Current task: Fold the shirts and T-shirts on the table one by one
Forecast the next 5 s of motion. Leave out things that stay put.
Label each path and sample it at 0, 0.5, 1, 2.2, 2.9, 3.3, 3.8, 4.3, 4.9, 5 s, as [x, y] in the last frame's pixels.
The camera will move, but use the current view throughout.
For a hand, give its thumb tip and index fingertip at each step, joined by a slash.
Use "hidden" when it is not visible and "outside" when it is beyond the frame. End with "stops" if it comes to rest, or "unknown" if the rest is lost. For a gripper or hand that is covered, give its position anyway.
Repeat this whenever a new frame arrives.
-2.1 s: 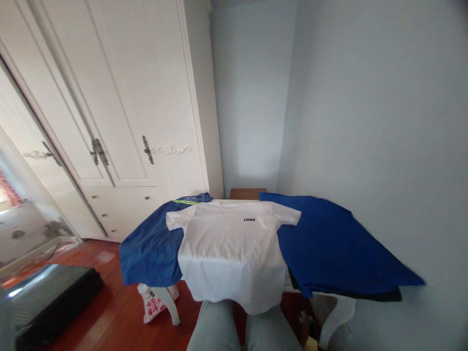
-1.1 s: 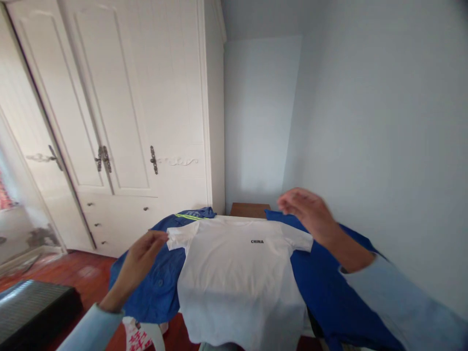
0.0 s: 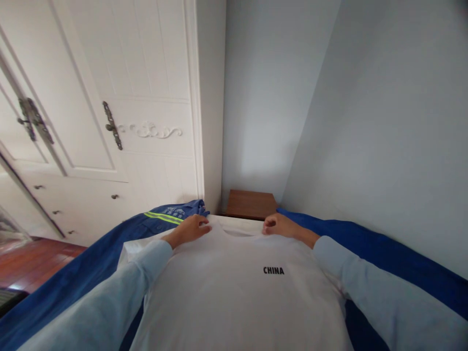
white CHINA T-shirt: [240, 294] [239, 295] [239, 293] [254, 305] stops
left hand: [211, 226]/[208, 229] [216, 223]/[204, 231] [220, 224]/[216, 229] [261, 245]/[261, 254] [275, 271]/[272, 274] [273, 269]/[271, 275] [271, 268]/[269, 273] stops
right hand: [262, 230]/[266, 232] [262, 231]/[265, 234] [262, 220]/[261, 219] [273, 260]/[272, 261] [274, 269]/[271, 269] [273, 270]/[270, 270] [271, 269]/[270, 269] stops

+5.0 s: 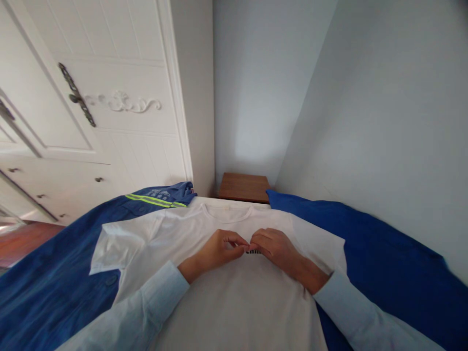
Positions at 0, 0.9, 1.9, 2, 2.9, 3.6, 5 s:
left hand: [247, 248]/[249, 250] [240, 256]/[244, 258] [244, 259]/[246, 262] [244, 260]/[247, 262] [244, 250]/[247, 252] [245, 248]/[251, 245] [234, 221]/[231, 227]

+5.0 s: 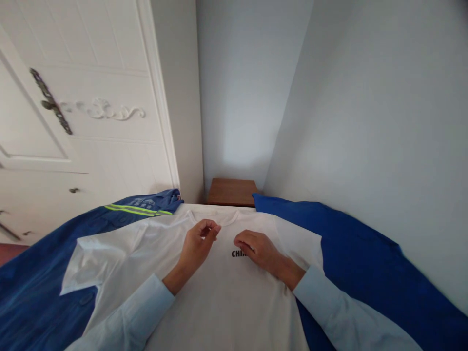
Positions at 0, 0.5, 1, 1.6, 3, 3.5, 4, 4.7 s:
left hand: [219, 226]/[217, 232] [210, 220]/[212, 230] [223, 232]/[218, 213] [229, 237]/[230, 244] [229, 250]/[232, 251] stops
right hand: [236, 243]/[233, 246] [236, 247]/[235, 250] [243, 250]/[241, 249] [237, 249]/[233, 249] unknown

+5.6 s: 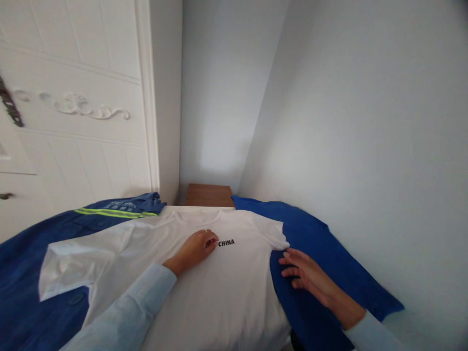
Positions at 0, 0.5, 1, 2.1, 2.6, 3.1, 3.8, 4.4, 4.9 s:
left hand: [216, 243]/[218, 246] [216, 243]/[218, 246] [221, 239]/[220, 246] [219, 243]/[225, 229] [227, 259]/[231, 243] [227, 258]/[230, 247] [226, 257]/[229, 246] [226, 258]/[230, 244] [227, 258]/[231, 242]
right hand: [284, 253]/[284, 251] [270, 237]/[271, 236] [260, 260]/[248, 249] [245, 213]/[241, 218] [247, 237]/[235, 241] [263, 255]/[253, 250] [271, 254]/[269, 254] [268, 247]/[263, 248] [273, 248]/[264, 248]

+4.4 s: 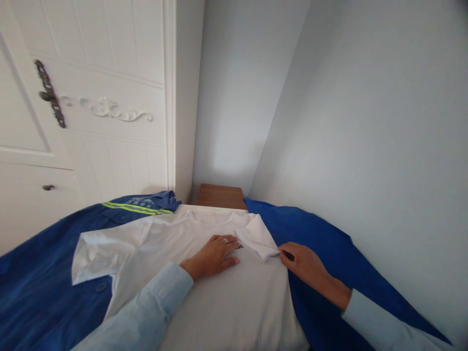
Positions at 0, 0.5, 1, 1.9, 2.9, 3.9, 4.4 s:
left hand: [239, 262]/[242, 247] [239, 261]/[243, 245] [238, 241]/[240, 245] [236, 233]/[233, 245] [230, 240]/[229, 247] [103, 245]/[83, 247] [151, 226]/[143, 210]
right hand: [281, 253]/[277, 255] [288, 256]/[277, 255] [244, 230]/[241, 234] [234, 230]/[231, 245] [232, 233]/[232, 246] [232, 242]/[232, 245] [233, 245]/[231, 247]

